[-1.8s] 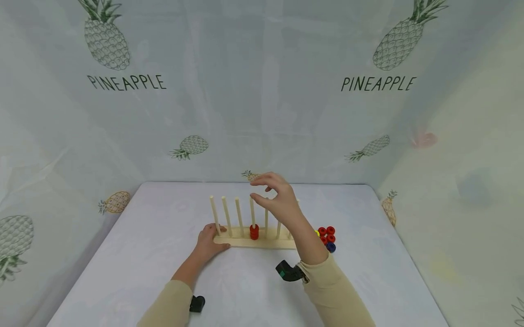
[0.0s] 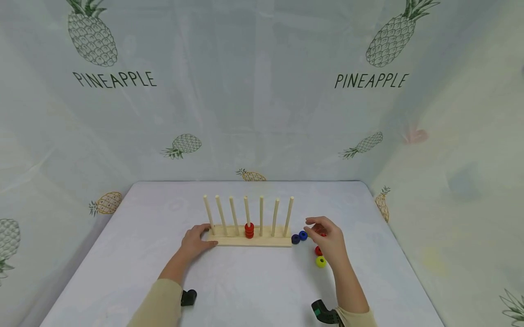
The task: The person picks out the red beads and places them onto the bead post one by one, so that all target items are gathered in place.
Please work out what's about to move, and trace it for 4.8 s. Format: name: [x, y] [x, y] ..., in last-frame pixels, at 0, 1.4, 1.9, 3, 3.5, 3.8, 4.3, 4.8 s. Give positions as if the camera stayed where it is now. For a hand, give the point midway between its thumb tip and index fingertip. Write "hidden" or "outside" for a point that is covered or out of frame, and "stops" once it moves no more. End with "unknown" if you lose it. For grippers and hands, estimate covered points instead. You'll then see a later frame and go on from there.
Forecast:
red bead: [318, 251] [318, 251] [318, 251] [318, 248] [317, 249] [315, 248] [309, 248] [301, 245]
right hand: [308, 227] [318, 250] [319, 251] [319, 252] [318, 252] [317, 251] [311, 251] [302, 249]

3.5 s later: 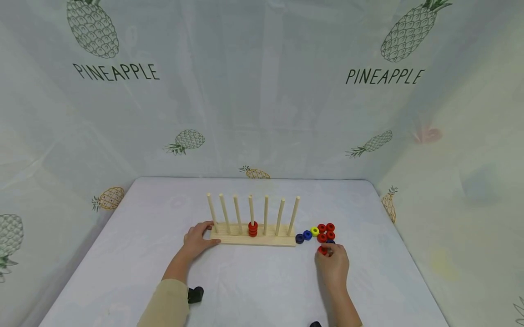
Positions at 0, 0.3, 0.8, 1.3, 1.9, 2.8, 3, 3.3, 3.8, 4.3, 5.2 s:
red bead: [323, 251] [321, 250] [316, 249] [307, 246] [293, 239] [279, 228] [276, 225] [272, 216] [265, 207] [260, 199] [256, 194]
right hand: [324, 253] [322, 252] [317, 252] [307, 250] [293, 242] [277, 231] [274, 229] [270, 221] [264, 208] [260, 199] [253, 196]

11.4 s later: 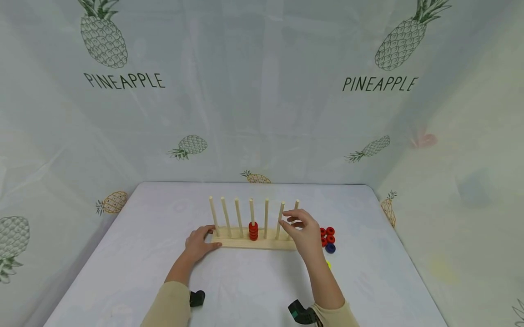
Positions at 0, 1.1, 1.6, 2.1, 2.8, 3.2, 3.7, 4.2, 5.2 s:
right hand: [283, 220] [300, 241] [308, 243] [316, 244] [321, 245] stops

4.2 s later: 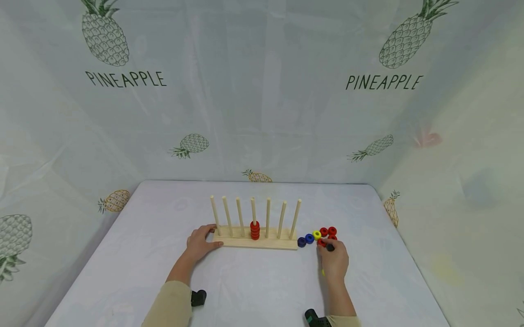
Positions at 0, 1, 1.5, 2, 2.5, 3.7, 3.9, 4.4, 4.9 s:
red bead: [322, 243] [321, 243] [320, 242] [318, 236] [319, 231] [306, 215] [304, 214] [295, 214] [286, 210]
right hand: [325, 247] [326, 246] [323, 244] [322, 238] [323, 232] [310, 216] [306, 216] [297, 215] [287, 211]

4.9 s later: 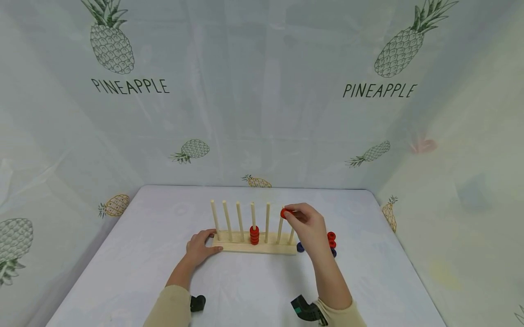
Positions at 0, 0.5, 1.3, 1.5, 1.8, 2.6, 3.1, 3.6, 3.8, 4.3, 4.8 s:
red bead: [286, 213] [278, 209] [264, 205] [261, 205] [257, 203] [253, 202] stops
right hand: [287, 214] [277, 209] [261, 208] [259, 207] [256, 206] [253, 204] stops

